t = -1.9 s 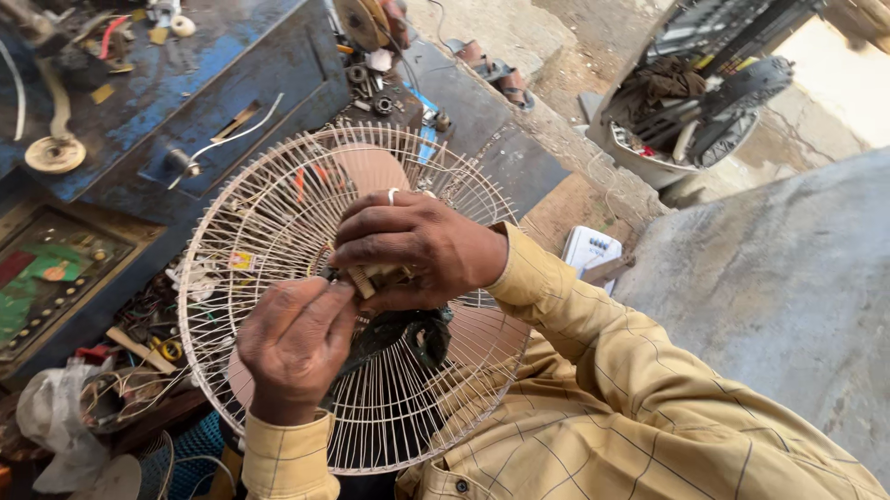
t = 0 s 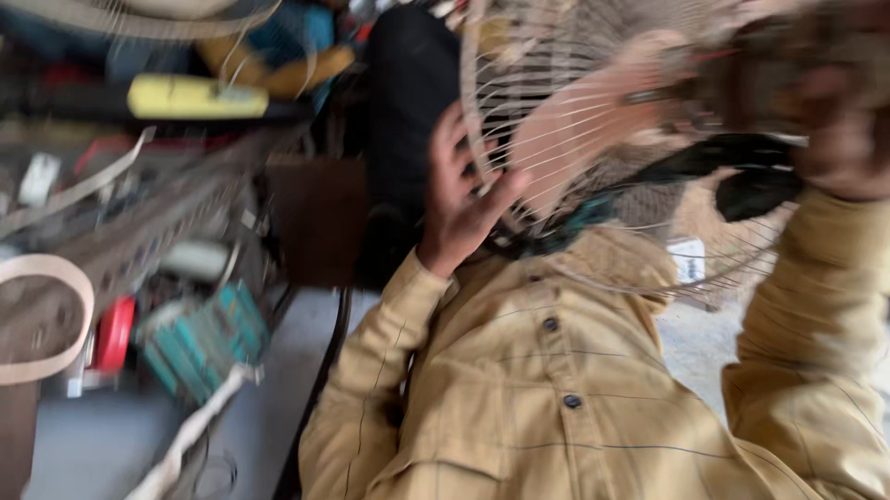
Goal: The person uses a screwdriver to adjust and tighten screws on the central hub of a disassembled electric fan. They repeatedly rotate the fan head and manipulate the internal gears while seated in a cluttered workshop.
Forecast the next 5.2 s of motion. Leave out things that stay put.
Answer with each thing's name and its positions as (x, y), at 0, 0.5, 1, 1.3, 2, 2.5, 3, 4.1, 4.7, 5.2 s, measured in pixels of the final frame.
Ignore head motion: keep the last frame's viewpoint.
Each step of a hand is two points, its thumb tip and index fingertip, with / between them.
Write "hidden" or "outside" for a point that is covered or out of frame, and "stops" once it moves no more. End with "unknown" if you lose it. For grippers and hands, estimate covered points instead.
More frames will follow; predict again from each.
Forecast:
electric fan head with pink blades and wire cage: (667, 97) (675, 93) (683, 88) (689, 75) (688, 69) (688, 76) (696, 80) (707, 47) (725, 36) (732, 58)
yellow screwdriver: hidden hidden hidden hidden hidden hidden hidden (718, 94) (783, 81) (703, 97)

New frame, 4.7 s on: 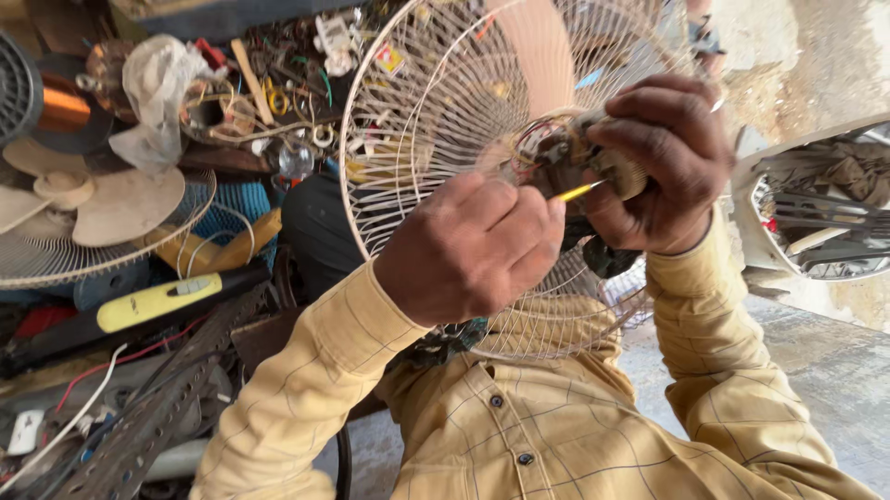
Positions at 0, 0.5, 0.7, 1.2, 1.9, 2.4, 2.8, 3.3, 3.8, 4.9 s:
electric fan head with pink blades and wire cage: (528, 160) (536, 178) (539, 174) (541, 177) (541, 185) (539, 184) (535, 186) (531, 171) (532, 166) (532, 179)
yellow screwdriver: (567, 196) (535, 204) (539, 195) (540, 192) (518, 194) (515, 181) (475, 186) (495, 214) (501, 206) (475, 215)
left hand: (541, 234)/(559, 194) (522, 220)/(527, 197) (510, 221)/(520, 190) (510, 223)/(512, 186) (500, 206)/(506, 197) (489, 211)/(497, 175) (497, 196)/(497, 167) (495, 223)/(492, 199) (511, 217)/(510, 188) (479, 233)/(478, 199)
right hand: (588, 175)/(602, 126) (569, 185)/(582, 133) (563, 187)/(576, 136) (557, 183)/(570, 137) (549, 182)/(563, 136) (545, 174)/(556, 129) (541, 183)/(546, 157) (549, 174)/(565, 131) (557, 169)/(570, 128) (553, 175)/(566, 135)

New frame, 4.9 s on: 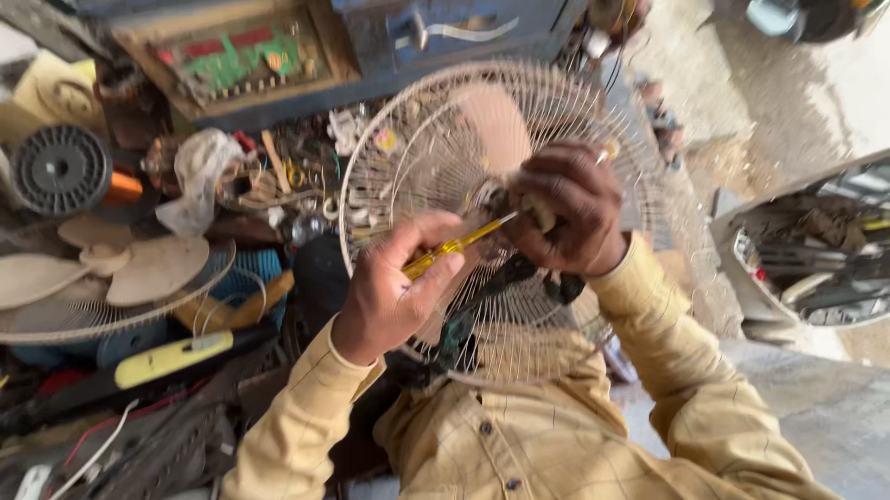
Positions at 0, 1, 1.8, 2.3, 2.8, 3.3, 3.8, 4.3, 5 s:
yellow screwdriver: (453, 246) (477, 240) (510, 218) (496, 226) (487, 226) (458, 232) (447, 227) (448, 230) (436, 226)
left hand: (457, 260)/(455, 234) (484, 251)/(479, 230) (487, 248)/(493, 220) (481, 254)/(481, 225) (469, 240)/(472, 214) (479, 216)/(476, 192) (468, 216)/(466, 196) (473, 216)/(467, 198) (440, 203)/(442, 191)
right hand: (514, 212)/(519, 179) (515, 208)/(520, 179) (516, 209)/(519, 175) (511, 216)/(515, 180) (504, 219)/(511, 182) (500, 248)/(507, 194) (493, 254)/(489, 200) (499, 257)/(494, 201) (499, 249)/(504, 196)

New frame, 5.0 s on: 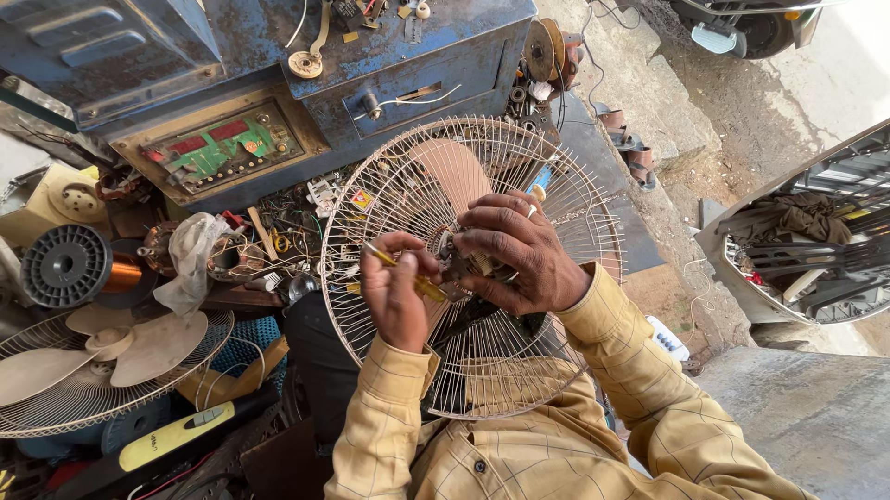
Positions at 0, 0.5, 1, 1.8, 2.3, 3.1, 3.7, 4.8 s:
yellow screwdriver: (407, 274) (417, 302) (424, 295) (424, 301) (425, 295) (394, 255) (451, 283) (454, 279)
left hand: (409, 252)/(410, 241) (448, 278)/(440, 258) (453, 271)/(444, 248) (458, 273)/(447, 254) (459, 270)/(448, 261) (402, 267)/(398, 226) (460, 292)/(444, 268) (465, 285)/(454, 266)
right hand: (463, 288)/(458, 239) (468, 267)/(464, 228) (488, 274)/(494, 227) (496, 262)/(511, 240) (495, 267)/(514, 242) (504, 258)/(522, 223) (507, 249)/(541, 216) (506, 252)/(543, 215)

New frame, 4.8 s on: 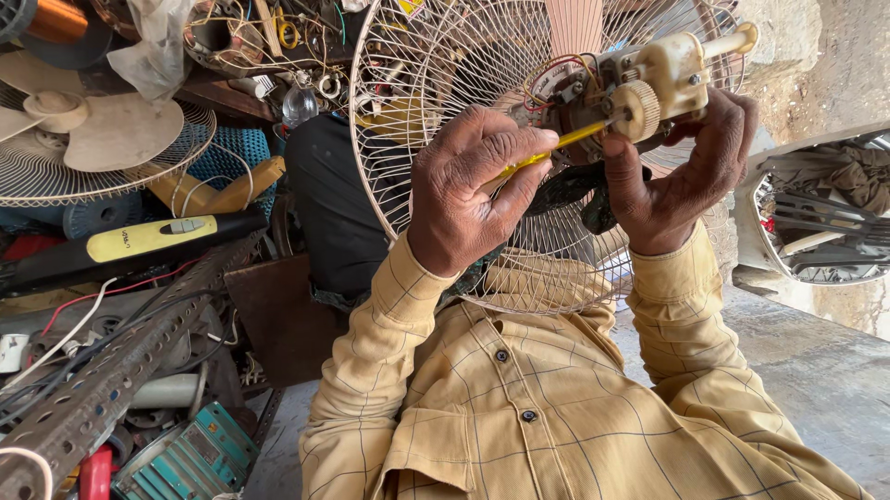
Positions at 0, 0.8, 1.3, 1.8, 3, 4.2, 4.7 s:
electric fan head with pink blades and wire cage: (563, 111) (553, 112) (555, 117) (558, 121) (577, 125) (580, 131) (568, 130)
yellow screwdriver: (540, 154) (566, 137) (478, 163) (504, 126) (550, 102) hidden hidden
left hand: (547, 165)/(551, 136) (545, 166)/(544, 128) (491, 166)/(474, 140) (514, 124)/(503, 96) (521, 123)/(569, 103) (647, 9)/outside (498, 55)/(452, 21)
right hand: (605, 133)/(672, 95) (583, 149)/(662, 96) (558, 156)/(614, 100) (523, 175)/(595, 102) (501, 176)/(585, 100) (506, 160)/(580, 86) (494, 167)/(558, 92)

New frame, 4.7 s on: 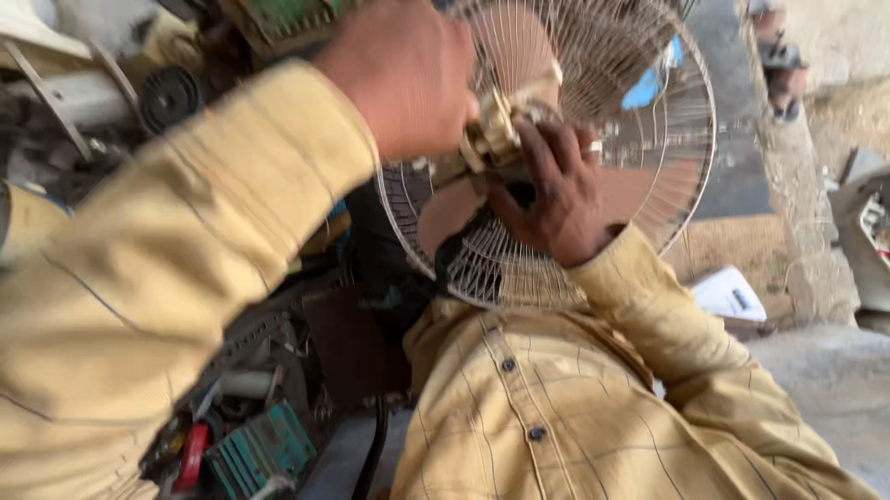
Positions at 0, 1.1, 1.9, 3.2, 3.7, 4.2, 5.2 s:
electric fan head with pink blades and wire cage: (535, 146) (532, 149) (521, 155) (509, 146) (523, 153) stops
left hand: (463, 97)/(428, 80) (453, 105)/(435, 114) (414, 165)/(406, 167) (488, 203)/(465, 158) (487, 207)/(475, 169) stops
right hand: (483, 183)/(517, 117) (478, 199)/(513, 127) (465, 205)/(487, 137) (560, 77)/(552, 63) (575, 94)/(560, 79) (575, 91)/(564, 88) (595, 94)/(580, 86)

